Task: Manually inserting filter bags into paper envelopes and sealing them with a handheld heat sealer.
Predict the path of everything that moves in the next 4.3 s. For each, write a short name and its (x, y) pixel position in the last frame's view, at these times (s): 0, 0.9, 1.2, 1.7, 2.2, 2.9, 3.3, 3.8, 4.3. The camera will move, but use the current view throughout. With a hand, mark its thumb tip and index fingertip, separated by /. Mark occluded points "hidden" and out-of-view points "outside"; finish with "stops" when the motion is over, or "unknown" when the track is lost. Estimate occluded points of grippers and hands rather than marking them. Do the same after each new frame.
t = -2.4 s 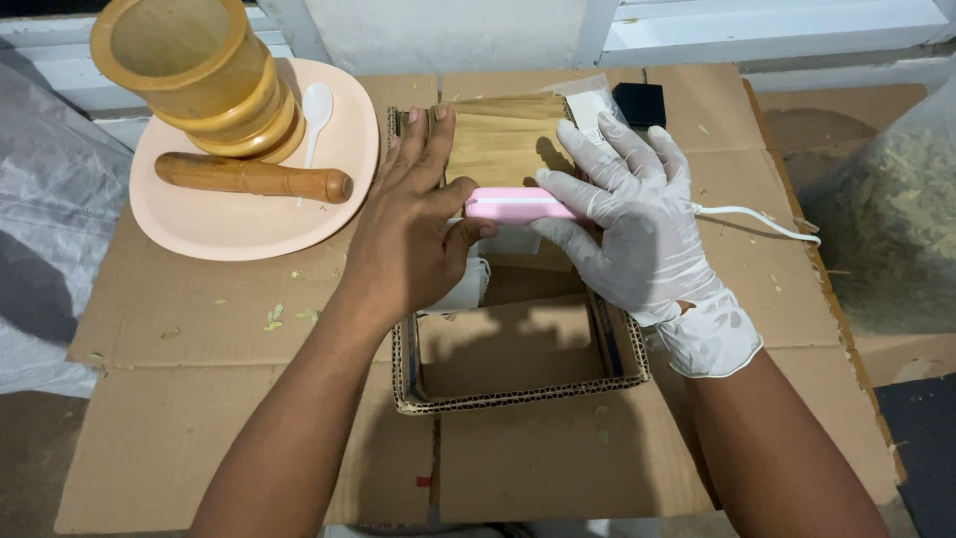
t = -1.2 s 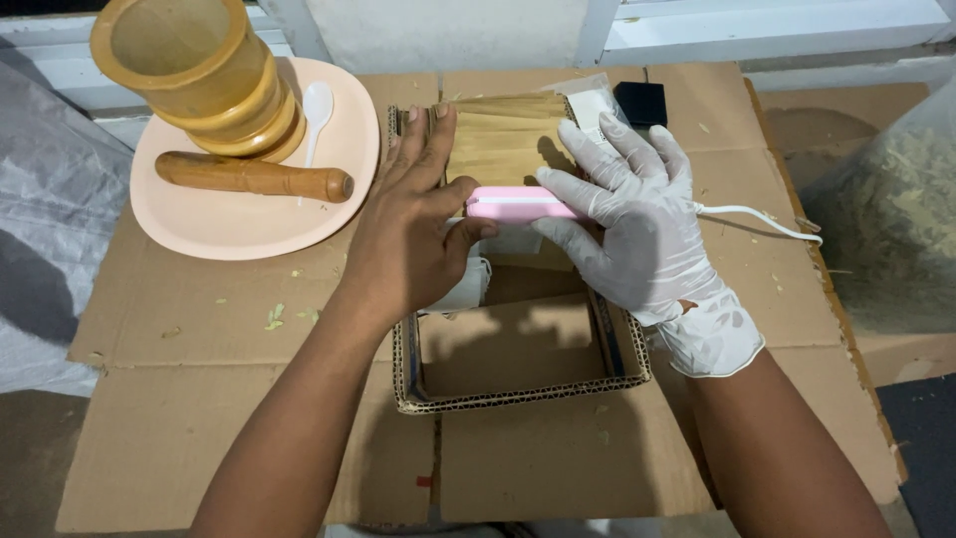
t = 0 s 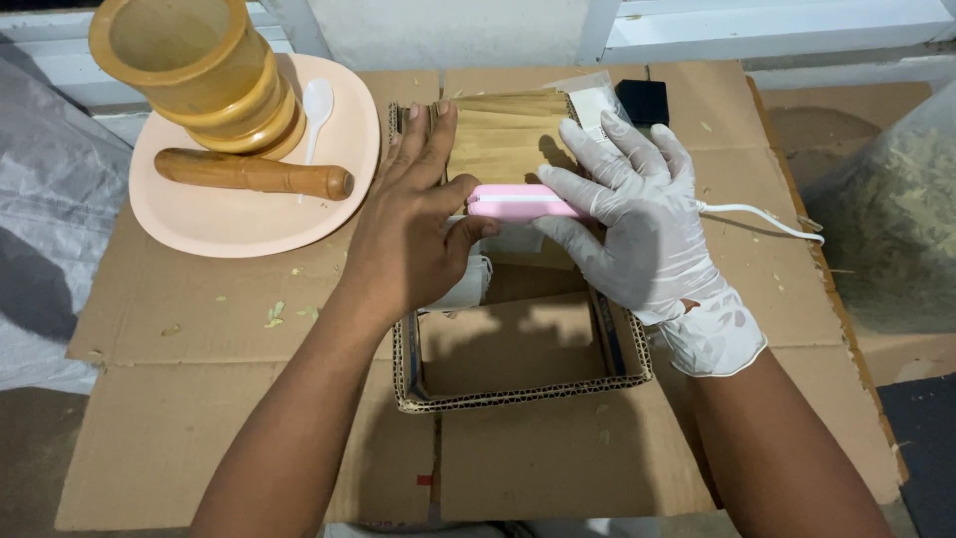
left hand: (476, 221)/(485, 203) (480, 222)/(488, 199) (480, 223)/(490, 203) (477, 223)/(488, 214) (471, 222)/(493, 221) (482, 222)/(488, 209) (471, 222)/(488, 215) (490, 220)/(487, 202) (488, 223)/(488, 201)

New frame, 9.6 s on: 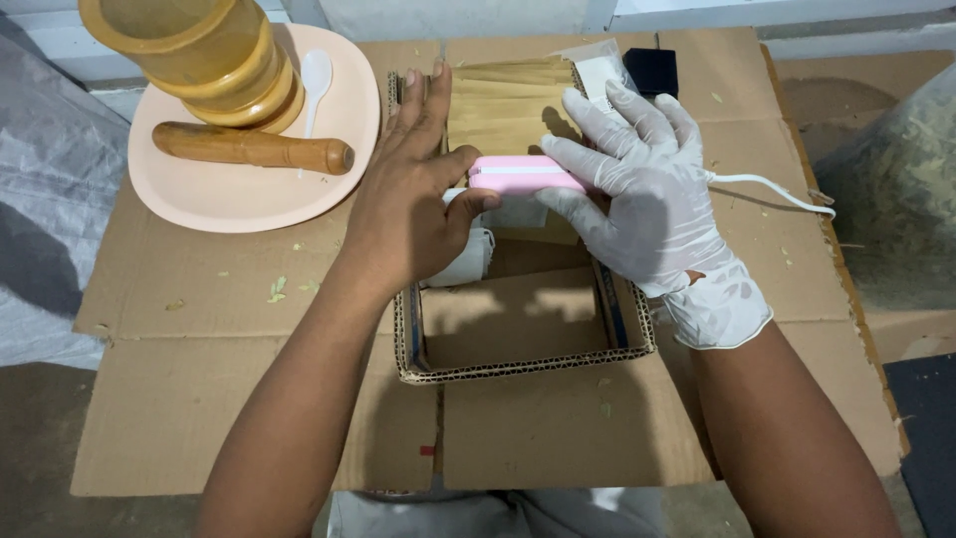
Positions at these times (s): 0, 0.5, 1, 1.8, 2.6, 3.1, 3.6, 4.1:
pink handheld heat sealer: (565, 176) (565, 176) (580, 172) (783, 148) (786, 174) (780, 185) (774, 196) (768, 207)
brown paper envelope: hidden hidden hidden (695, 230) (695, 230) (695, 230) (678, 209) (673, 186)
left hand: (486, 197)/(488, 173) (492, 198)/(479, 169) (509, 206)/(486, 107) (685, 179)/(692, 137) (713, 215)/(713, 203) (676, 177)/(669, 162) (653, 194)/(644, 178) (651, 208)/(651, 186)
right hand: (544, 194)/(547, 144) (542, 196)/(549, 138) (553, 187)/(564, 123) (727, 184)/(754, 114) (737, 196)/(761, 172) (691, 150)/(705, 129) (671, 169)/(673, 160) (669, 210)/(688, 182)

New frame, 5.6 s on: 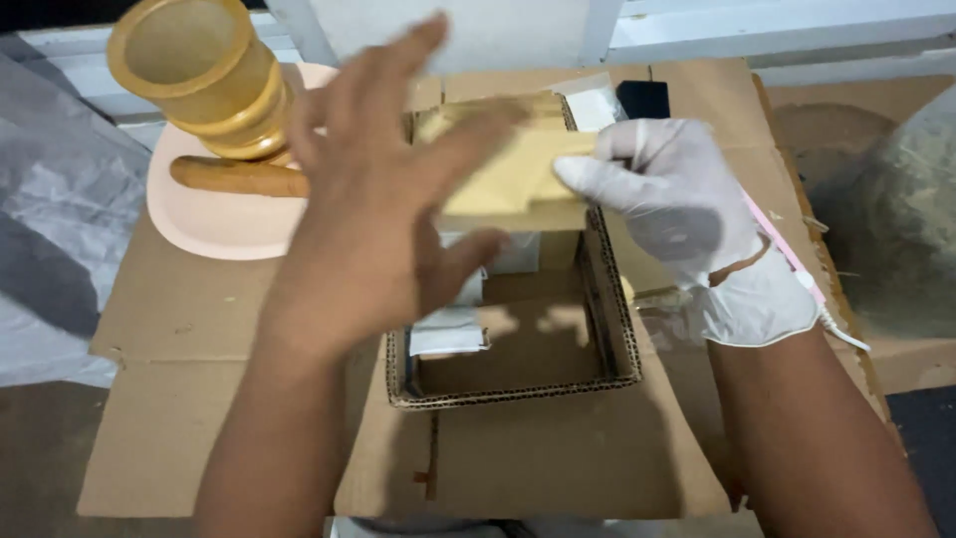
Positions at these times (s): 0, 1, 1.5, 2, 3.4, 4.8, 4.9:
brown paper envelope: (515, 179) (511, 219) (495, 216) (492, 216) (496, 172) (524, 178) (518, 183)
left hand: (500, 245)/(517, 106) (490, 260)/(540, 199) (470, 252)/(524, 192) (467, 257)/(525, 188) (497, 228)/(518, 122) (538, 258)/(520, 113) (536, 237)/(517, 117)
right hand: (558, 168)/(581, 195) (521, 202)/(533, 227) (539, 195)/(522, 186) (533, 193)/(524, 181) (525, 202)/(515, 190) (545, 189)/(535, 170) (537, 194)/(520, 177)

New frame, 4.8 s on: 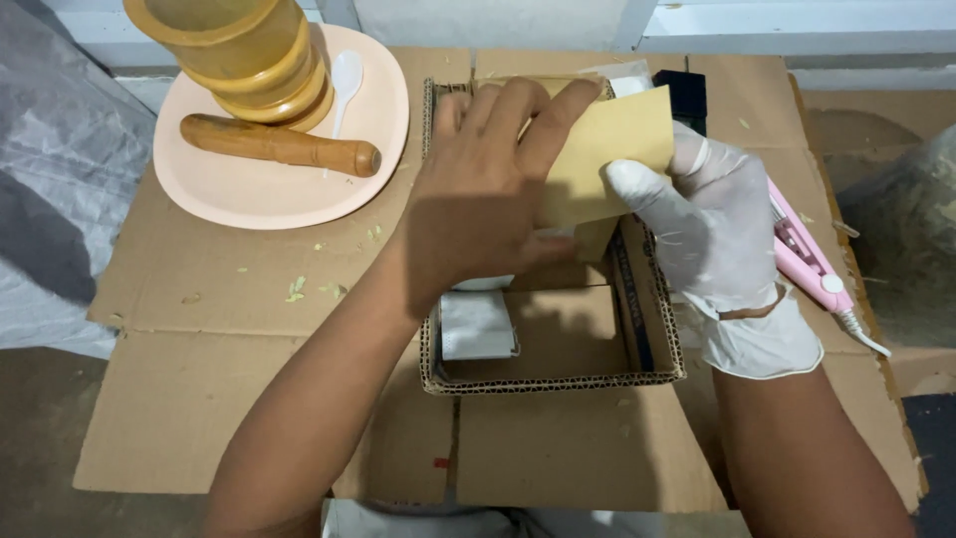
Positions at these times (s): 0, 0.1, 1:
brown paper envelope: (590, 158) (588, 163) (578, 231)
left hand: (581, 245)/(589, 88) (584, 223)/(589, 92) (596, 313)/(582, 152)
right hand: (612, 171)/(600, 151) (606, 176)/(586, 157) (592, 221)/(580, 235)

